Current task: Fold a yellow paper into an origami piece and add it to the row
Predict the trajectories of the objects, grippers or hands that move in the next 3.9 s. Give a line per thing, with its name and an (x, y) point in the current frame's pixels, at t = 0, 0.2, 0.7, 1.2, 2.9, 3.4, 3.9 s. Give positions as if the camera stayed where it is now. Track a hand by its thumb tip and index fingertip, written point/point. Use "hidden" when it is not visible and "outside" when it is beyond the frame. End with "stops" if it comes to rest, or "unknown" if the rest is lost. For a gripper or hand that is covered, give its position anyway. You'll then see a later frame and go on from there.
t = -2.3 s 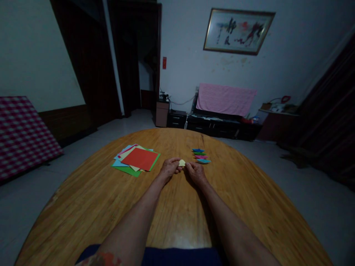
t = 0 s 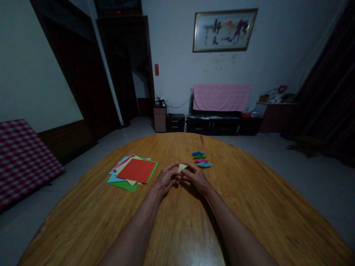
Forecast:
left hand: (181, 171)/(180, 164) (181, 170)/(182, 164) (187, 172)/(188, 169) (185, 174)/(187, 170) (180, 173)/(185, 173) (180, 172)/(184, 170) (176, 171)/(182, 166)
right hand: (183, 171)/(181, 164) (183, 170)/(182, 164) (183, 169)/(180, 167) (183, 168)/(180, 168) (182, 168)/(180, 173) (182, 170)/(179, 170) unknown

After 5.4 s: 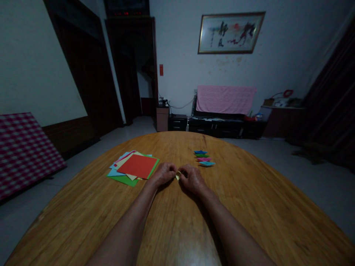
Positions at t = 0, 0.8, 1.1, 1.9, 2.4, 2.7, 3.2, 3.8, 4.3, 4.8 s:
yellow origami paper: (178, 176) (178, 178) (179, 176) (182, 172) (181, 174) (181, 174) (183, 173) (179, 171) stops
left hand: (175, 174)/(177, 174) (177, 177)/(179, 175) (177, 178)/(182, 171) (182, 172)/(181, 172) (181, 172)/(181, 173) (180, 173)/(181, 175) (182, 173)/(182, 176) (178, 171)/(180, 172) (180, 168)/(181, 167) (179, 170)/(182, 170)

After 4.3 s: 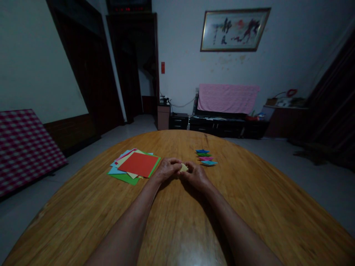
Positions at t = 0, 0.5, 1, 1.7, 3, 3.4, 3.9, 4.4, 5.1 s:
yellow origami paper: (184, 168) (182, 168) (184, 168) (182, 169) (182, 162) (181, 162) (184, 161) (186, 161) (185, 164)
left hand: (182, 167)/(183, 166) (181, 169)/(184, 169) (182, 167)/(186, 169) (178, 165)/(182, 166) (178, 157)/(177, 157) (177, 157)/(176, 157) (179, 157)/(177, 157) (180, 158)/(178, 157) (183, 164)/(182, 160)
right hand: (180, 172)/(179, 167) (182, 168)/(182, 170) (185, 166)/(184, 171) (186, 164)/(185, 168) (189, 161)/(188, 161) (188, 163)/(185, 163) (183, 164)/(187, 162) (184, 162)/(188, 159) (185, 166)/(187, 162)

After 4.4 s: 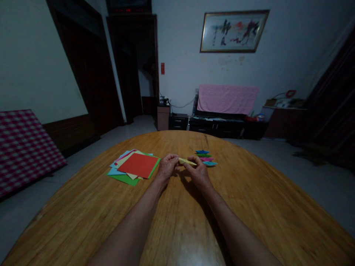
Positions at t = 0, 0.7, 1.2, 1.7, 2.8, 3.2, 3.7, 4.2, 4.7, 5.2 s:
yellow origami paper: (186, 162) (185, 164) (184, 167) (182, 168) (184, 166) (183, 167) (183, 165) (185, 163) (185, 164) (182, 169)
left hand: (180, 158)/(178, 158) (183, 165)/(182, 161) (184, 171)/(184, 170) (184, 171)/(184, 171) (185, 164)/(183, 166) (183, 163)/(181, 167) (184, 164)/(182, 166) (184, 167)/(181, 169) (183, 170)/(180, 173) (180, 166)/(182, 164)
right hand: (184, 163)/(188, 159) (184, 167)/(186, 163) (184, 169)/(184, 165) (184, 170)/(182, 168) (185, 165)/(184, 168) (183, 165)/(183, 170) (184, 163)/(184, 168) (185, 164)/(186, 166) (186, 164)/(187, 168) (187, 170)/(183, 171)

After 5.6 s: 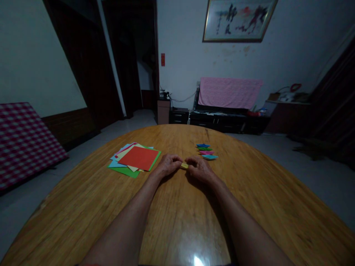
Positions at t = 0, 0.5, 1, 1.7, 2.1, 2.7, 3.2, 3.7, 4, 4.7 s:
yellow origami paper: (185, 166) (187, 169) (185, 165) (185, 167) (185, 167) (186, 170) (185, 170) (187, 153) (187, 156) (183, 156)
left hand: (181, 163)/(183, 165) (180, 163)/(183, 164) (180, 162)/(183, 163) (180, 164)/(185, 165) (180, 164)/(186, 166) (180, 163)/(182, 163) (177, 169)/(180, 168) (184, 155)/(184, 157) (184, 154)/(186, 154) (182, 154)/(181, 157)
right hand: (189, 166)/(184, 165) (193, 163)/(189, 164) (190, 166)/(188, 167) (190, 165)/(190, 171) (191, 165)/(190, 171) (192, 162)/(190, 167) (191, 167)/(188, 170) (188, 158)/(187, 160) (186, 159)/(184, 161) unknown

